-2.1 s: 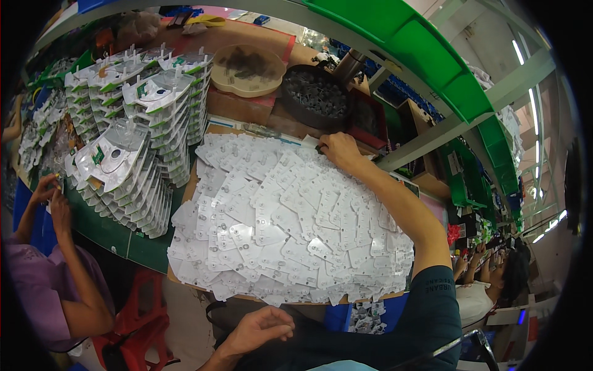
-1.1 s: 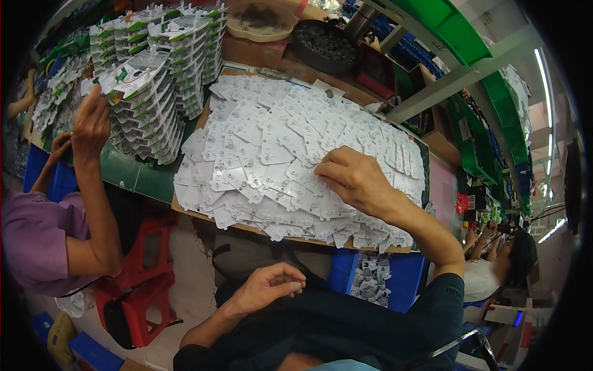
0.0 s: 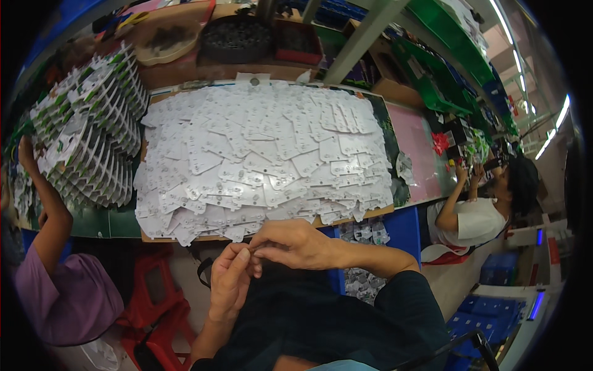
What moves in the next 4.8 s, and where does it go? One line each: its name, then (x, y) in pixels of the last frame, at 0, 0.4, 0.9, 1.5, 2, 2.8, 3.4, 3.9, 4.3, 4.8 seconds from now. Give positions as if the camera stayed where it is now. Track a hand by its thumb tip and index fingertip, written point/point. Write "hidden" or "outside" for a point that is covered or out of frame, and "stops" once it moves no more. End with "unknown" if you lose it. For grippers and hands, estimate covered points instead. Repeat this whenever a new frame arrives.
small metal spring: (249, 249) (269, 236) (269, 201) (259, 106) (259, 79) (259, 85) (202, 143) (201, 149) hidden hidden
left hand: (244, 253)/(252, 249) (253, 242)/(266, 241) (257, 246)/(263, 236) (256, 262)/(258, 254) (245, 270)/(244, 265) (254, 264)/(254, 256) (286, 256)/(281, 248) (287, 258)/(279, 251) (289, 253)/(286, 251) (252, 263)/(251, 254)
right hand: (262, 257)/(257, 245) (281, 236)/(275, 228) (279, 203)/(273, 196) (267, 108)/(265, 99) (264, 78)/(263, 76) (263, 83)/(265, 81) (212, 142)/(208, 136) (211, 150)/(206, 144) (216, 136)/(214, 126) (288, 118)/(289, 110)

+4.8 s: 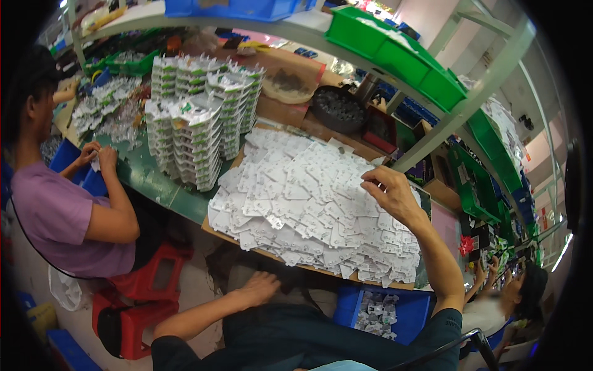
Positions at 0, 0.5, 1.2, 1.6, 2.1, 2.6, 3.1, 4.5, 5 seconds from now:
bunch of small metal springs: hidden hidden hidden hidden (290, 85) (296, 79) (291, 95) (294, 222) (297, 221)
left hand: (274, 295)/(277, 288) (261, 305)/(259, 299) (279, 296)/(277, 292) (277, 298)/(274, 295) (276, 296)/(273, 293) (276, 291)/(273, 288) (260, 282)/(272, 270) (292, 209)/(297, 211) (296, 212)/(299, 211)
right hand: (365, 184)/(367, 179) (388, 194)/(387, 190) (330, 110)/(330, 116) (291, 93)/(284, 88) (293, 87)/(291, 83) (296, 76)/(297, 74) (292, 85)/(290, 90) (312, 209)/(307, 209) (312, 211)/(307, 206)

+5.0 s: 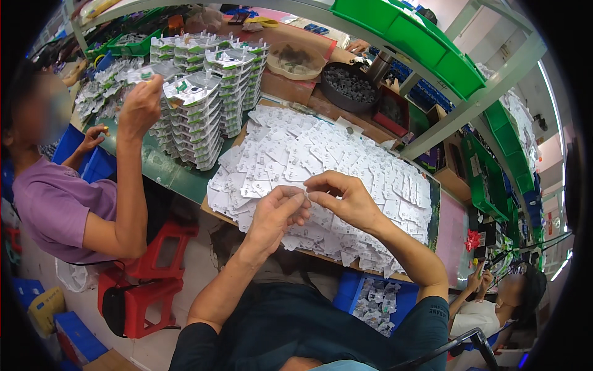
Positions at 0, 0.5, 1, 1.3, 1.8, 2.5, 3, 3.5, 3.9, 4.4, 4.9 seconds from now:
bunch of small metal springs: (300, 204) (298, 212) (300, 214) (300, 214) (300, 220) (296, 227) (291, 225) (280, 236) hidden hidden hidden
small metal spring: hidden hidden hidden hidden hidden (311, 205) (309, 196) (343, 157) (354, 127) (349, 133) (349, 133)
left hand: (299, 195)/(303, 194) (299, 196)/(305, 194) (305, 200)/(309, 201) (305, 201)/(309, 200) (303, 202)/(311, 204) (301, 204)/(309, 209) (300, 203)/(306, 207) (280, 216)/(296, 220) (280, 262)/(290, 261) (287, 280)/(285, 277) (286, 279)/(283, 277)
right hand: (315, 195)/(311, 189) (315, 190)/(317, 198) (318, 194)/(315, 191) (313, 196)/(318, 202) (321, 201)/(316, 195) (323, 207)/(316, 201) (316, 204)/(315, 196) (349, 160)/(349, 155) (362, 130)/(360, 127) (353, 133)/(353, 131) (351, 134)/(354, 134)

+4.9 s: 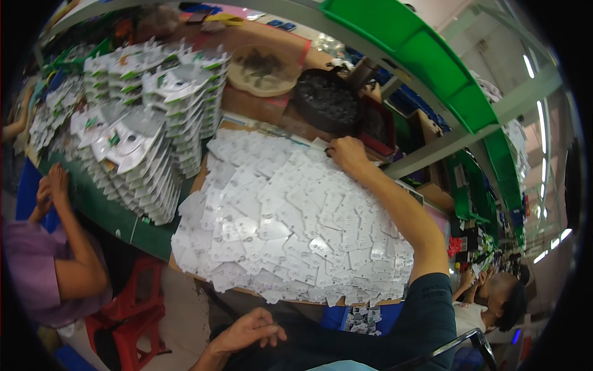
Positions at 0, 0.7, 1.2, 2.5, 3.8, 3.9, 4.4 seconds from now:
small metal spring: (329, 151) (261, 182) (255, 186) hidden hidden hidden hidden
small metal spring: hidden hidden hidden (292, 266) (331, 151) stops
left hand: (274, 327)/(270, 323) (275, 330)/(280, 330) (268, 328)/(274, 328) (286, 303)/(294, 294) (281, 322)/(289, 319) (282, 322)/(290, 319) (283, 326)/(289, 324)
right hand: (332, 152)/(335, 151) (270, 185)/(269, 178) (263, 190)/(262, 181) (301, 272)/(296, 261) (337, 150)/(335, 148) stops

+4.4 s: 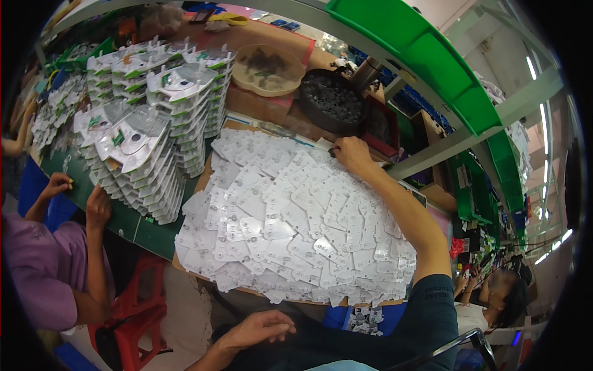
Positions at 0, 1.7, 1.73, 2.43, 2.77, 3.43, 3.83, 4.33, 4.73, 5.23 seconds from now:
small metal spring: hidden (273, 312) (275, 312) (346, 164) (335, 148) (330, 152) (334, 149) (308, 166) (309, 163) hidden
left hand: (285, 327)/(291, 325) (270, 312)/(283, 291) (271, 312)/(285, 292) (279, 318)/(292, 310) (280, 328)/(288, 322) (277, 323)/(284, 316) (278, 324)/(286, 321) (276, 325)/(287, 323) stops
right hand: (337, 150)/(336, 149) (284, 321)/(282, 310) (286, 321)/(284, 311) (351, 168)/(350, 165) (342, 151)/(341, 147) (334, 153)/(336, 150) (340, 148)/(342, 148) (316, 170)/(314, 165) stops

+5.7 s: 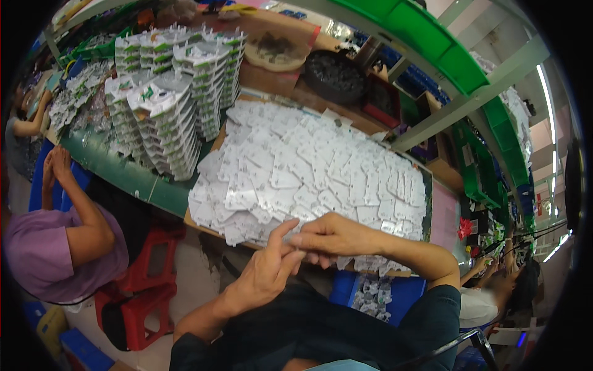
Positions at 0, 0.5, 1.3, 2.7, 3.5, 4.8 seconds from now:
bunch of small metal springs: (290, 247) (297, 241) (297, 240) (301, 239) hidden hidden
small metal spring: hidden hidden (305, 228) (304, 229) (348, 119) (321, 139)
left hand: (298, 254)/(295, 220) (299, 247)/(300, 229) (296, 231)/(300, 232) (300, 234)/(300, 236) (300, 276)/(302, 279) (297, 285)/(298, 288)
right hand: (296, 243)/(305, 261) (312, 238)/(310, 248) (315, 230)/(310, 226) (310, 225)/(308, 225) (353, 122)/(353, 120) (328, 145)/(326, 138)

